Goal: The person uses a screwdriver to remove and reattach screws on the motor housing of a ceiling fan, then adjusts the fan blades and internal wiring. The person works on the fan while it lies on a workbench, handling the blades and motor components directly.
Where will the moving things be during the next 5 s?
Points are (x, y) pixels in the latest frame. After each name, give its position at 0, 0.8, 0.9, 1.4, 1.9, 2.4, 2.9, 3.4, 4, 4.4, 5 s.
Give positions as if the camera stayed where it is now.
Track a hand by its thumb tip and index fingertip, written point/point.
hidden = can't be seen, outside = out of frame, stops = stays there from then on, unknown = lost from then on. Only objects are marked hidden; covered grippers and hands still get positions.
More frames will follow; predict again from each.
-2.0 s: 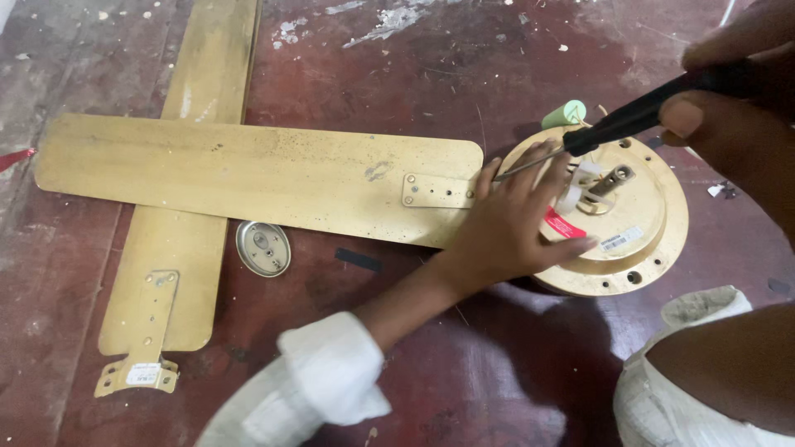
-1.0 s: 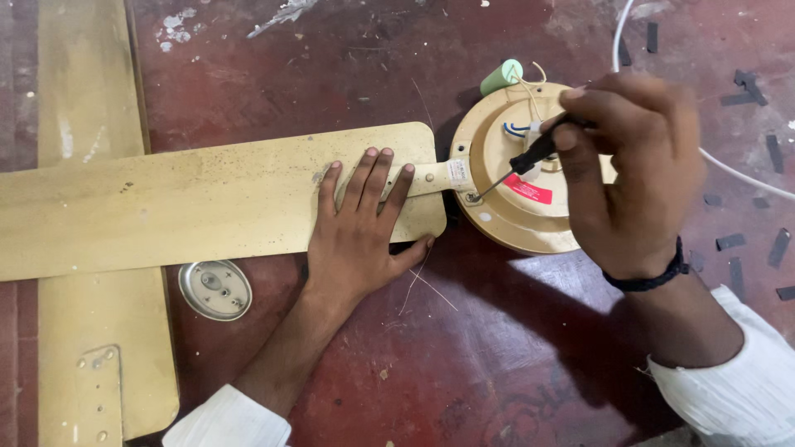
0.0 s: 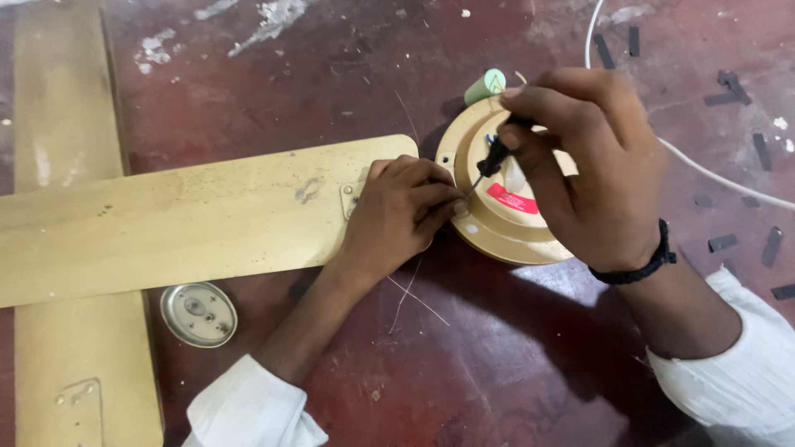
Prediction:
black-handled screwdriver: (496, 155) (467, 187) (467, 185) (475, 178) (482, 172) (489, 166) (478, 166) (479, 155) (467, 164) stops
right hand: (510, 123)/(517, 93) (478, 97)/(478, 158) (475, 101)/(482, 167) (471, 137)/(518, 181) (443, 149)/(473, 165) (493, 162)/(529, 127) (497, 167)/(475, 120) (477, 178)/(506, 124) (483, 162)/(500, 115) (474, 164)/(494, 116) (488, 153)/(504, 116)

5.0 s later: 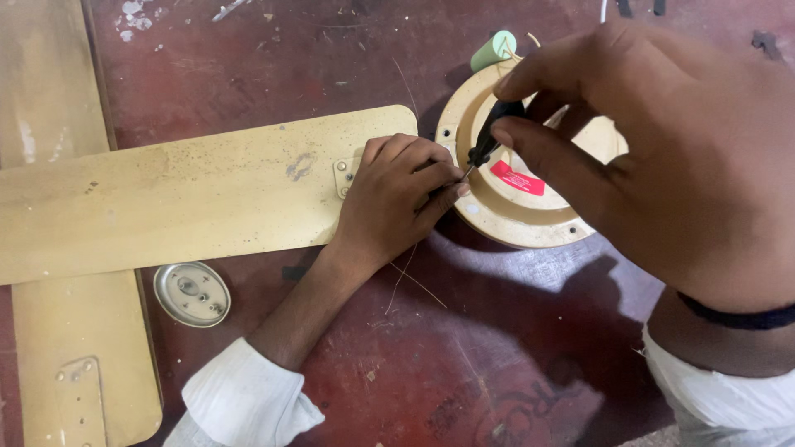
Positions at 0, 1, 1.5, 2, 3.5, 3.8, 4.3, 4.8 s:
right hand: (508, 125)/(530, 81) (504, 133)/(514, 88) (501, 140)/(520, 97) (508, 137)/(514, 95) (493, 139)/(524, 83) (500, 130)/(514, 78) (500, 115)/(520, 58) (493, 125)/(517, 76)

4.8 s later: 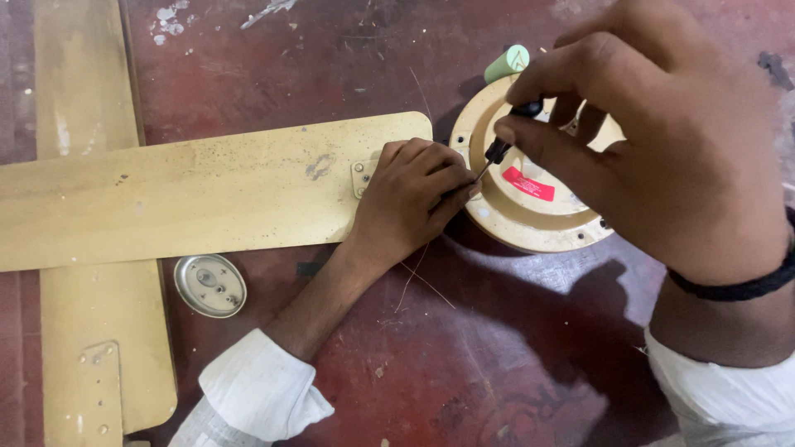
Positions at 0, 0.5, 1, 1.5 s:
right hand: (507, 129)/(531, 83) (537, 108)/(557, 69) (511, 129)/(552, 86) (529, 114)/(574, 66)

